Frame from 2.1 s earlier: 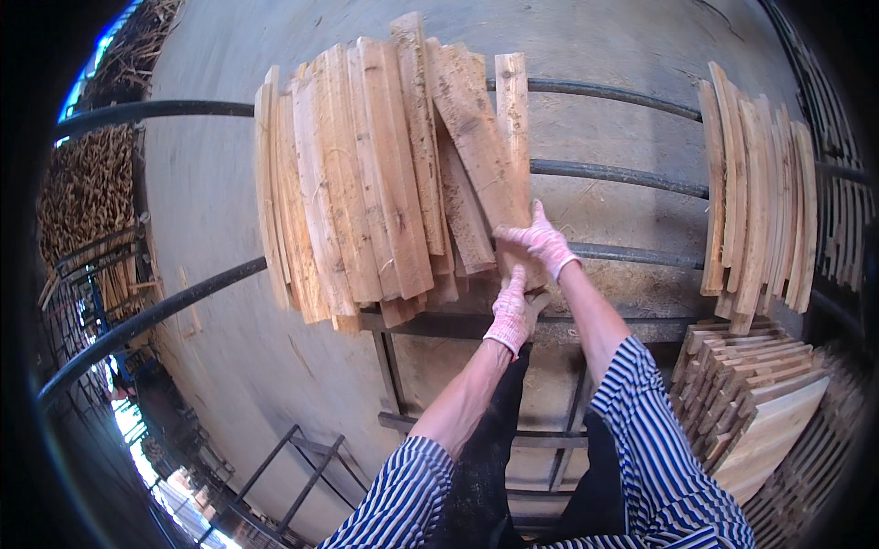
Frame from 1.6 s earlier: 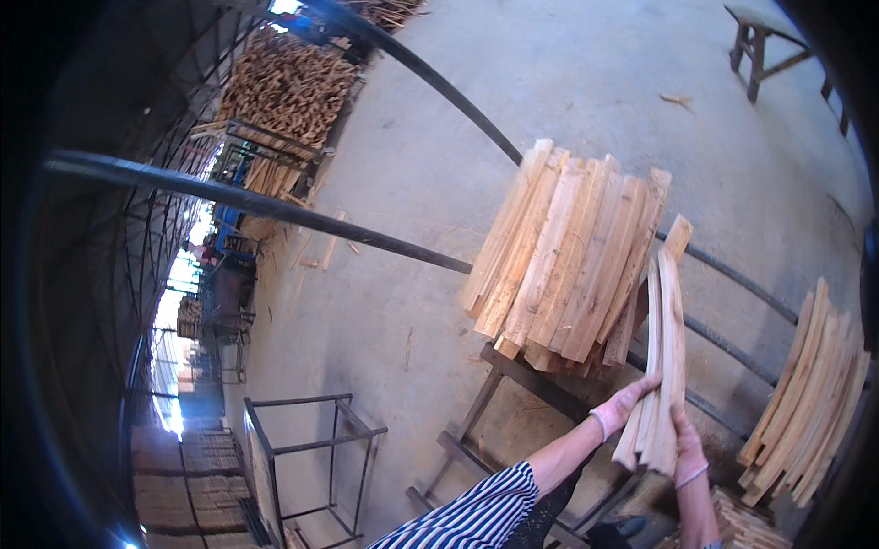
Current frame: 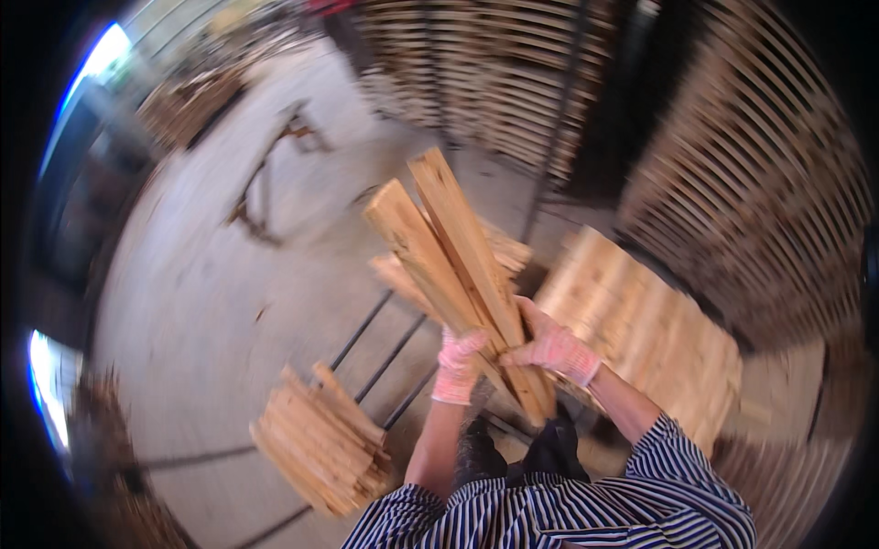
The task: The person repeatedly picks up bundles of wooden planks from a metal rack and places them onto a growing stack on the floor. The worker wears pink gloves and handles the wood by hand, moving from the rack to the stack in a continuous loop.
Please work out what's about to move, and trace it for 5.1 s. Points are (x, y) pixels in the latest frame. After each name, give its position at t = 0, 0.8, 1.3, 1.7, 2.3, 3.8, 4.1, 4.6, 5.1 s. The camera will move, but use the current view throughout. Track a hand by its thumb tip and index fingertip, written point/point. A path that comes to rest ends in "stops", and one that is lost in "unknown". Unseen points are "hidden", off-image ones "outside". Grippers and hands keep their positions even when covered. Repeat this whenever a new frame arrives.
bundle of pale wooden planks: (460, 281) (643, 299) (651, 364) (669, 376) (684, 385) (614, 331) (630, 294) (628, 282) (629, 278)
left hand: (484, 332)/(475, 296) (648, 312)/(641, 300) (676, 341)/(666, 343) (699, 352)/(689, 358) (708, 360)/(702, 371) (621, 344)/(633, 321) (637, 307)/(643, 284) (640, 306)/(646, 284) (515, 382)/(489, 377)
right hand: (502, 362)/(509, 299) (651, 342)/(659, 326) (708, 396)/(716, 392) (705, 404)/(715, 403) (724, 405)/(730, 402) (655, 443)/(663, 448) (695, 407)/(710, 387) (703, 366)/(711, 343) (661, 386)/(672, 361)

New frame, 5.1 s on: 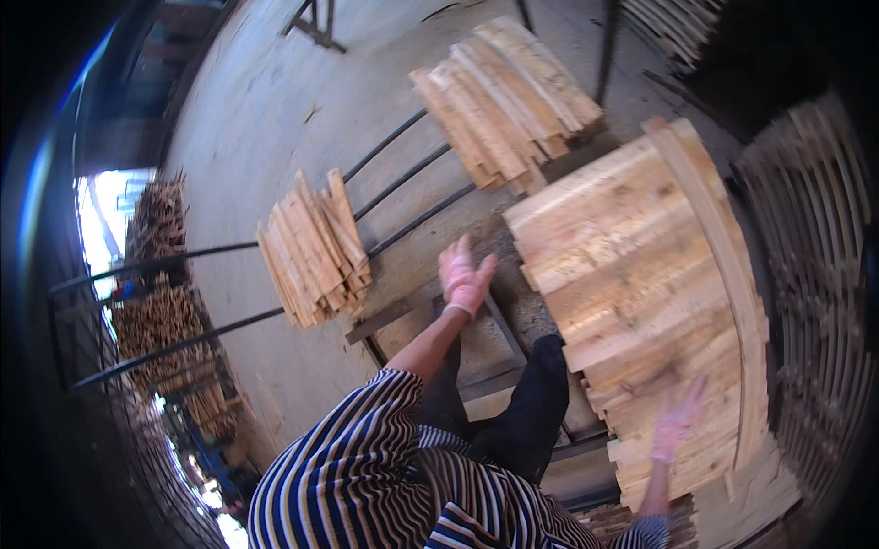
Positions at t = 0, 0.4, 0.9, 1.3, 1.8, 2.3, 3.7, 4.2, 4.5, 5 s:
small bundle of wooden planks: hidden (313, 244) (313, 244) (317, 235) (306, 234) (325, 236) (635, 236) (692, 301) (582, 305) (590, 316)
left hand: (493, 262)/(465, 240) (367, 299)/(346, 310) (343, 274)/(325, 297) (338, 283)/(337, 296) (343, 276)/(344, 270) (340, 275)/(335, 272) (539, 327)/(611, 214) (624, 352)/(670, 279) (569, 320)/(602, 291) (569, 315)/(609, 308)
right hand: (667, 394)/(702, 376) (480, 372)/(498, 337) (401, 301)/(407, 274) (330, 270)/(355, 247) (328, 252)/(343, 252) (355, 275)/(380, 264) (545, 307)/(611, 242) (644, 422)/(701, 387) (657, 477)/(671, 462) (640, 455)/(651, 440)

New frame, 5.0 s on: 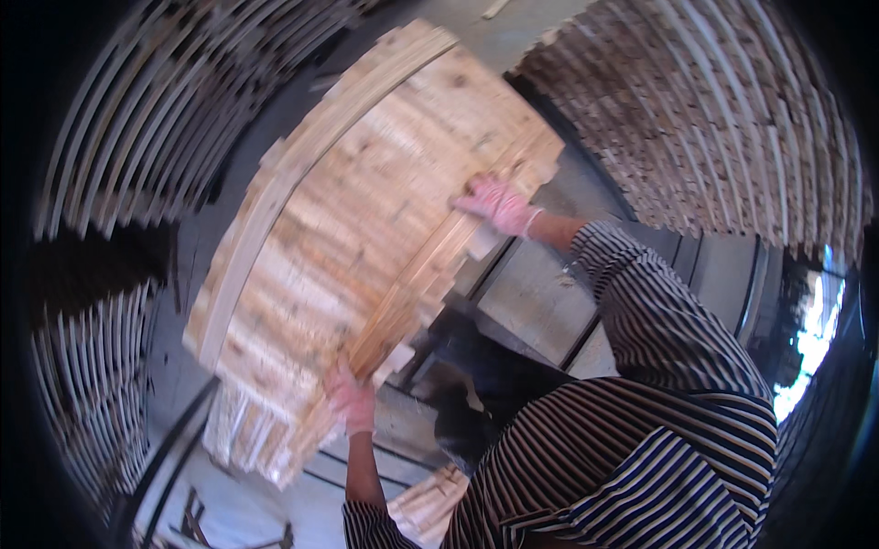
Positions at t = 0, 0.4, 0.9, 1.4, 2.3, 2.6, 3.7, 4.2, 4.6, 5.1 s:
small bundle of wooden planks: (364, 350) (365, 340) (351, 370) stops
thick bundle of wooden planks: hidden hidden hidden (425, 534) (457, 523) (453, 525) (434, 548) outside outside (236, 475)
left hand: (370, 376)/(345, 350) (379, 358)/(350, 328) (369, 242)/(340, 244) (446, 465)/(454, 458) (513, 493)/(510, 476) (478, 493)/(472, 483) (460, 495)/(454, 483) outside outside (337, 493)/(256, 485)
right hand: (478, 207)/(456, 203) (489, 194)/(465, 183) (409, 230)/(413, 191) (367, 192)/(351, 155) (474, 506)/(445, 497) (452, 510)/(443, 498) (421, 526)/(422, 520) (424, 542)/(386, 548) outside/(371, 548) (337, 476)/(280, 435)

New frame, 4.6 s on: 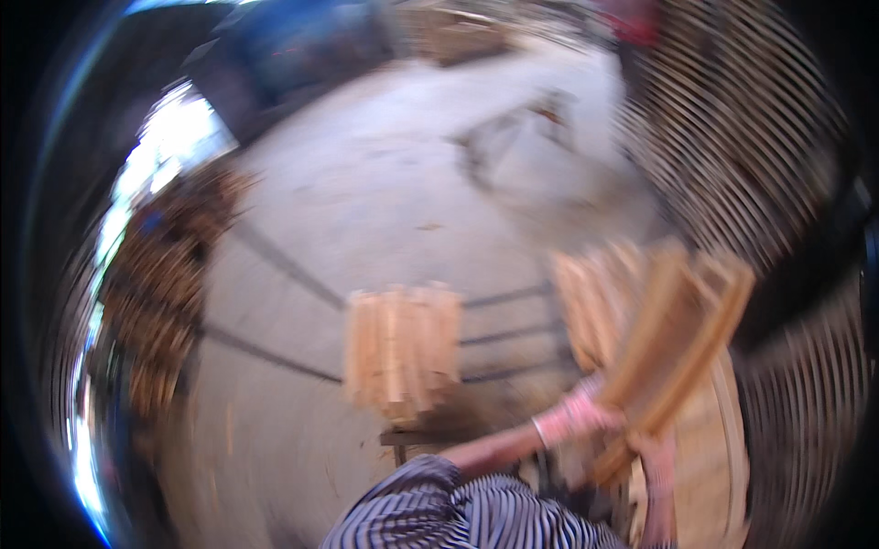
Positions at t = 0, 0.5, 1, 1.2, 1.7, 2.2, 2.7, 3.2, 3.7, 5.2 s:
thick bundle of wooden planks: (669, 354) (761, 421) (768, 407) (758, 432) (698, 401) (697, 400) (690, 400) (692, 403) stops
left hand: (620, 422)/(622, 382) (705, 453)/(732, 403) (746, 424)/(746, 399) (743, 440)/(735, 410) (691, 417)/(687, 379) (687, 384)/(692, 358) (687, 382)/(692, 356) (687, 380)/(691, 356) (681, 377)/(684, 355) (523, 391)/(500, 392)
right hand: (630, 437)/(645, 412) (702, 456)/(728, 442) (731, 433)/(742, 427) (731, 451)/(742, 450) (704, 494)/(715, 508) (691, 407)/(704, 416) (711, 458)/(729, 461) (702, 484)/(717, 490) (707, 544)/outside (700, 442)/(720, 435)

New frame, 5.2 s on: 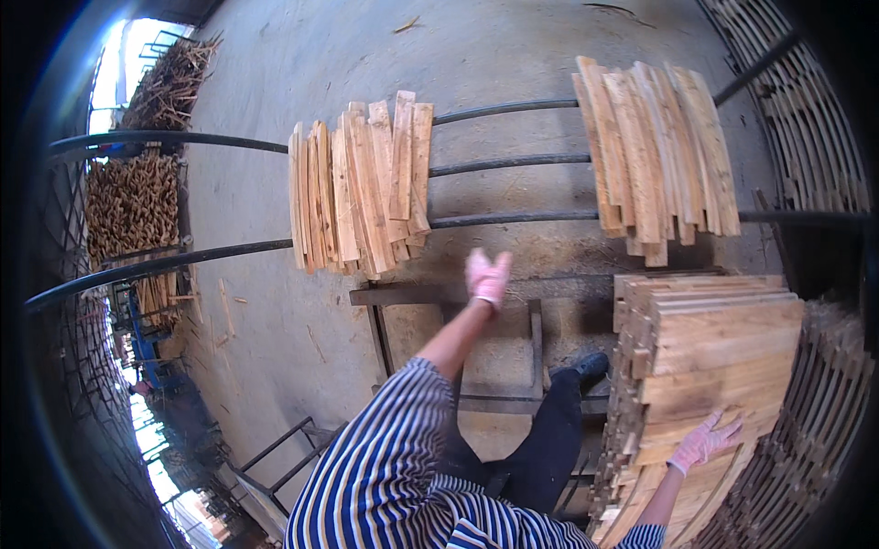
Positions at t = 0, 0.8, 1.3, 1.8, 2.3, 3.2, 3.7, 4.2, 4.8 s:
thick bundle of wooden planks: (396, 172) (374, 168) (350, 203) (369, 184) (399, 281) (792, 378) (746, 453) (721, 372) (713, 367)
left hand: (509, 254)/(476, 249) (418, 220)/(405, 217) (349, 289)/(354, 284) (391, 210)/(402, 217) (396, 272)/(414, 271) (734, 373)/(753, 374) (747, 468)/(751, 443) (744, 399)/(734, 388) (739, 406)/(729, 391)
right hand: (726, 414)/(749, 425) (391, 192)/(427, 177) (362, 254)/(398, 223) (383, 205)/(412, 192) (403, 328)/(446, 313) (742, 430)/(788, 407) (731, 498)/(729, 486) (675, 506)/(685, 524) (671, 517)/(677, 531)

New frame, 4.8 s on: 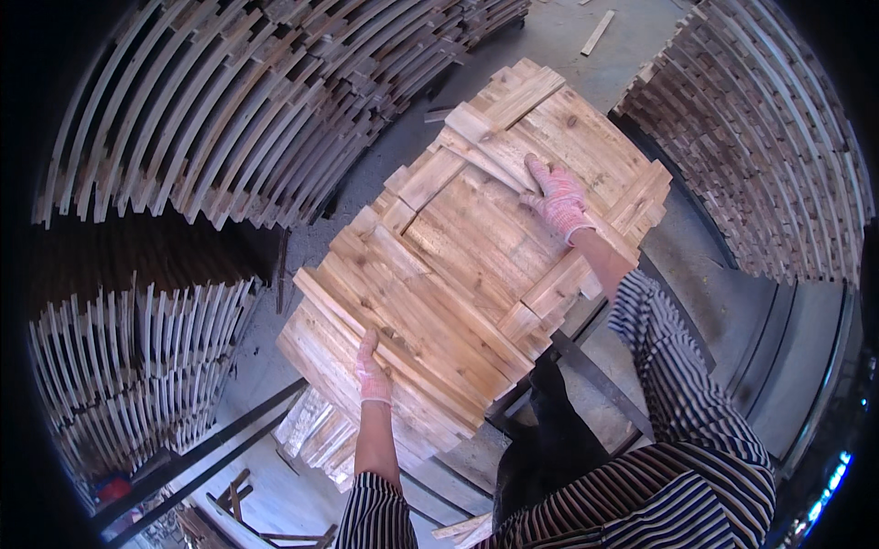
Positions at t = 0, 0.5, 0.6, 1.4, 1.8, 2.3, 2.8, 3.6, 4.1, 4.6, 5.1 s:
thick bundle of wooden planks: (389, 350) (381, 351) (398, 339) (405, 317) (409, 320) (450, 281) (439, 287) stops
single narrow wooden plank: hidden hidden hidden hidden hidden (564, 150) (564, 150) (564, 150) (570, 137) (371, 293) (494, 502)
left hand: (374, 332)/(381, 323) (366, 329)/(371, 321) (372, 328)/(378, 319) (381, 289)/(394, 279) (373, 291)/(390, 282) (409, 255)/(436, 241) (317, 399)/(314, 418) (328, 394)/(345, 389) (347, 405)/(357, 404) (350, 405)/(337, 424) (470, 497)/(480, 482)
right hand: (529, 197)/(534, 154) (451, 284)/(451, 252) (461, 276)/(461, 246) (467, 280)/(466, 239) (487, 254)/(481, 223) (489, 263)/(489, 201) (490, 249)/(489, 214) (504, 231)/(504, 195) (561, 161)/(578, 123) (418, 293)/(389, 263) (493, 504)/(484, 490)

